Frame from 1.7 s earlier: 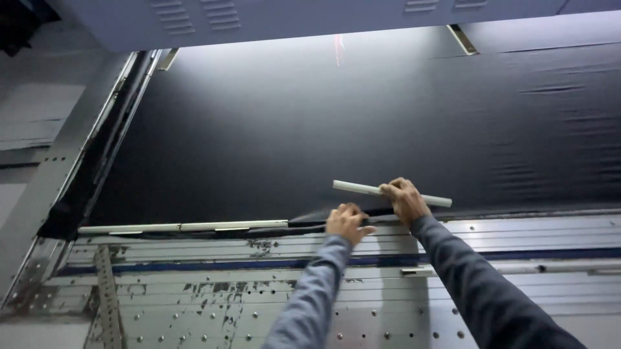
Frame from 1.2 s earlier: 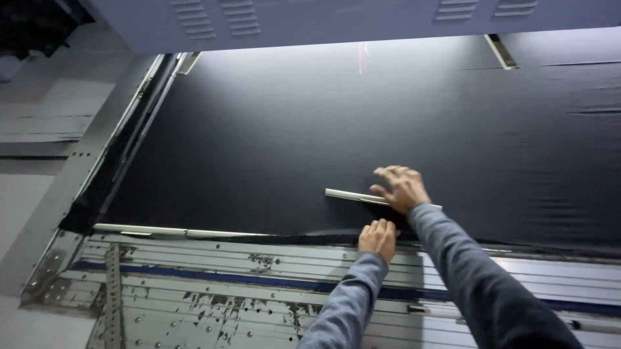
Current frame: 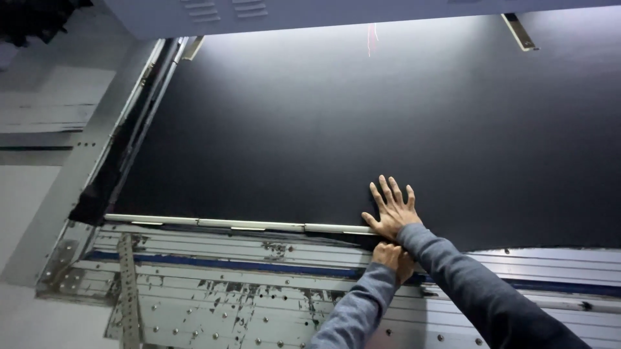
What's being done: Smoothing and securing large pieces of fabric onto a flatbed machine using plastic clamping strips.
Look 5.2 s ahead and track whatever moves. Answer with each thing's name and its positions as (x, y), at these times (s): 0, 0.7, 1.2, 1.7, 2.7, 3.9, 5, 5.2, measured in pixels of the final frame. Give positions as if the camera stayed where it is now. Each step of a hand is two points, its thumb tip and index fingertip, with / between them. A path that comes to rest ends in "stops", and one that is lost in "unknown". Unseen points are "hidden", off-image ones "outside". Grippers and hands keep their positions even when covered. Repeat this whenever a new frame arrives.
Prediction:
large black fabric: (349, 131) (343, 129) (343, 129) (343, 129) (488, 127) (468, 133) (513, 135) (513, 135)
white plastic clamping strip: (364, 230) (365, 232) (363, 229) (378, 231) stops
white plastic clamping strip: (515, 290) (515, 290) (515, 290) (515, 290) (478, 188) (481, 235) (509, 243) (505, 241)
left hand: (412, 262)/(405, 263) (358, 206)/(334, 182) (355, 199)/(332, 178) (350, 196)/(336, 179) (546, 230)/(534, 229) (546, 265)/(533, 266) (517, 213)/(473, 190) (501, 208)/(466, 181)
right hand: (362, 215)/(371, 186) (365, 215)/(373, 186) (361, 209)/(376, 182) (409, 263)/(409, 235) (517, 191)/(510, 183) (509, 226)/(510, 189) (520, 222)/(523, 192) (509, 216)/(516, 185)

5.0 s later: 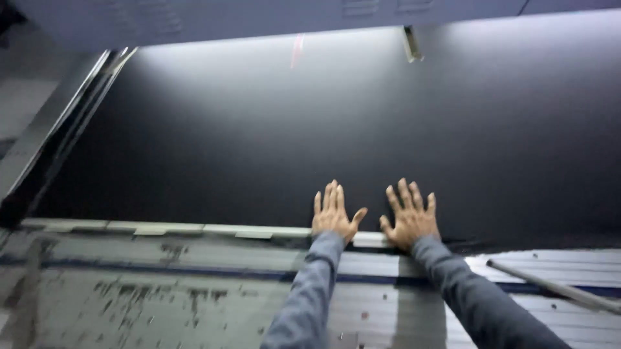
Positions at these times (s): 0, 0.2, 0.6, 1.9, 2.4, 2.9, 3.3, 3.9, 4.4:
large black fabric: (330, 136) (330, 136) (330, 136) (480, 128) (455, 133) (435, 130) (427, 127) (449, 132) (449, 132)
white plastic clamping strip: (553, 286) (553, 286) (553, 286) (498, 195) (484, 230) (483, 238) (486, 234) (502, 242) (508, 242)
left hand: (367, 209)/(341, 189) (362, 205)/(337, 181) (360, 201)/(340, 184) (569, 227)/(546, 228) (555, 268)/(547, 264) (568, 273)/(544, 270) (567, 281)/(551, 273) (521, 206)/(480, 183) (495, 202)/(470, 187)
right hand: (382, 219)/(388, 190) (370, 213)/(382, 184) (382, 209)/(395, 188) (537, 179)/(542, 156) (513, 221)/(523, 183) (509, 221)/(513, 189) (514, 219)/(515, 188) (513, 219)/(517, 188) (524, 214)/(534, 190)

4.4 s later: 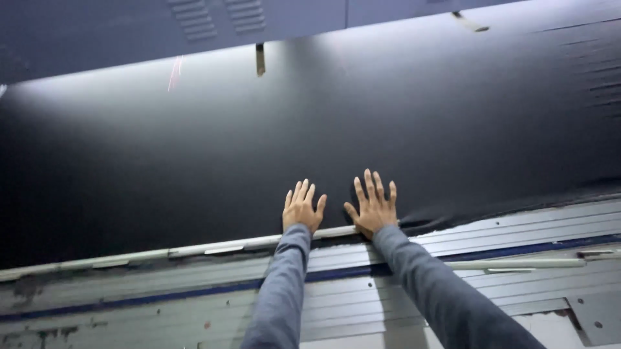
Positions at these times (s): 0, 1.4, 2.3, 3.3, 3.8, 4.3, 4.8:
large black fabric: (310, 136) (439, 114) (443, 121) (397, 121) (384, 122) (389, 121) (398, 118)
white plastic clamping strip: (340, 232) (351, 225) stops
white plastic clamping strip: (514, 264) (514, 264) (514, 264) (514, 202) (491, 205) (476, 212) (479, 215)
left hand: (326, 197)/(313, 185) (479, 201)/(468, 204) (530, 220)/(512, 218) (521, 236)/(514, 233) (524, 237)/(512, 238) (527, 246)/(524, 246) (481, 186)/(440, 169)
right hand: (345, 204)/(356, 181) (524, 201)/(516, 189) (525, 216)/(525, 209) (473, 191)/(472, 162) (472, 189)/(467, 163) (476, 191)/(469, 167) (479, 188)/(482, 162)

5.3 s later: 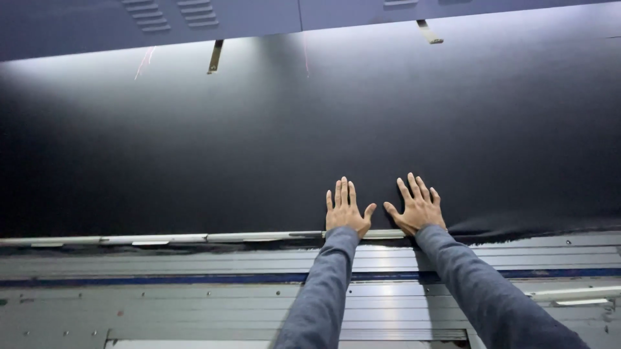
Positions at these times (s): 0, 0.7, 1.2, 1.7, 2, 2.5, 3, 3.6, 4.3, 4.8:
large black fabric: (310, 136) (310, 136) (310, 136) (485, 123) (520, 117) (504, 130) (470, 126) (490, 125) outside outside
white plastic clamping strip: (382, 234) (363, 229) (363, 229) (363, 229) (363, 229) (363, 229) (363, 229) (363, 229) (363, 229) hidden
white plastic clamping strip: (577, 295) (577, 295) (554, 266) (503, 190) (489, 192) (489, 192) (495, 202) (511, 218) (571, 284) hidden
left hand: (377, 204)/(352, 185) (337, 196)/(318, 179) (459, 216)/(445, 206) (523, 219)/(507, 221) (536, 221)/(525, 216) (533, 241)/(541, 229) (556, 247)/(558, 236) (544, 254)/(544, 253) outside outside
right hand: (384, 204)/(399, 181) (418, 232)/(414, 207) (563, 275)/(554, 259) (528, 211)/(525, 188) (568, 222)/(557, 212) (576, 236)/(574, 231) (512, 189)/(514, 158) (526, 234)/(511, 210) outside outside

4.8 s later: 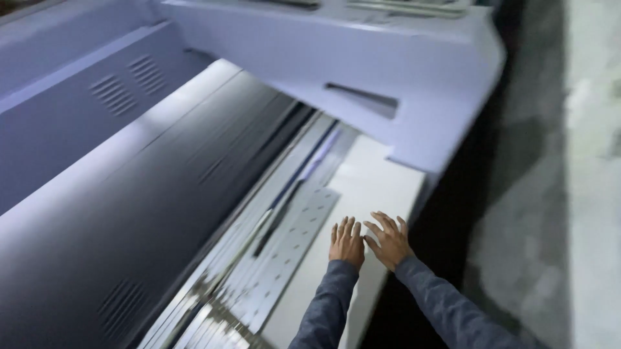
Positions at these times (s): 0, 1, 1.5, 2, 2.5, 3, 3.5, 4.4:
left hand: (362, 240)/(359, 224) (494, 150)/(502, 138) (523, 93)/(526, 87) (532, 34)/(522, 31) outside outside outside outside
right hand: (363, 235)/(364, 224) (515, 145)/(530, 143) (529, 81)/(539, 76) (534, 30)/(542, 32) outside outside outside outside

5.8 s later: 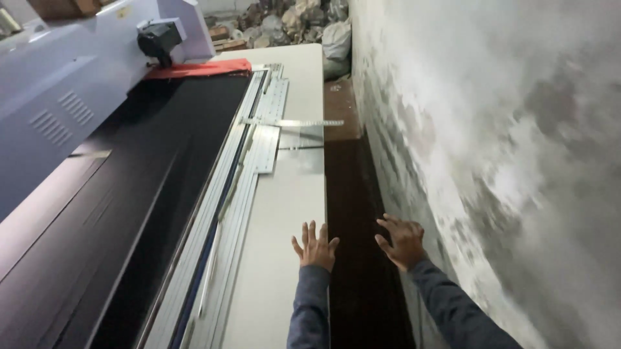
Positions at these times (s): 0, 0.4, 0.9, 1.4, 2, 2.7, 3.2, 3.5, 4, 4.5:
left hand: (340, 239)/(325, 226) (332, 152)/(321, 144) (322, 97)/(312, 91) (300, 85)/(289, 80) (288, 71)/(277, 71) (265, 71)/(255, 65) (248, 64)/(242, 62) (245, 68)/(243, 70) (245, 78)/(245, 78) (246, 74)/(248, 76)
right hand: (376, 235)/(378, 221) (350, 142)/(351, 133) (334, 86)/(334, 80) (306, 68)/(303, 63) (291, 53)/(286, 50) (267, 41)/(262, 40) (251, 39)/(246, 42) (236, 53)/(232, 55) (229, 71)/(232, 75) (233, 66)/(233, 67)

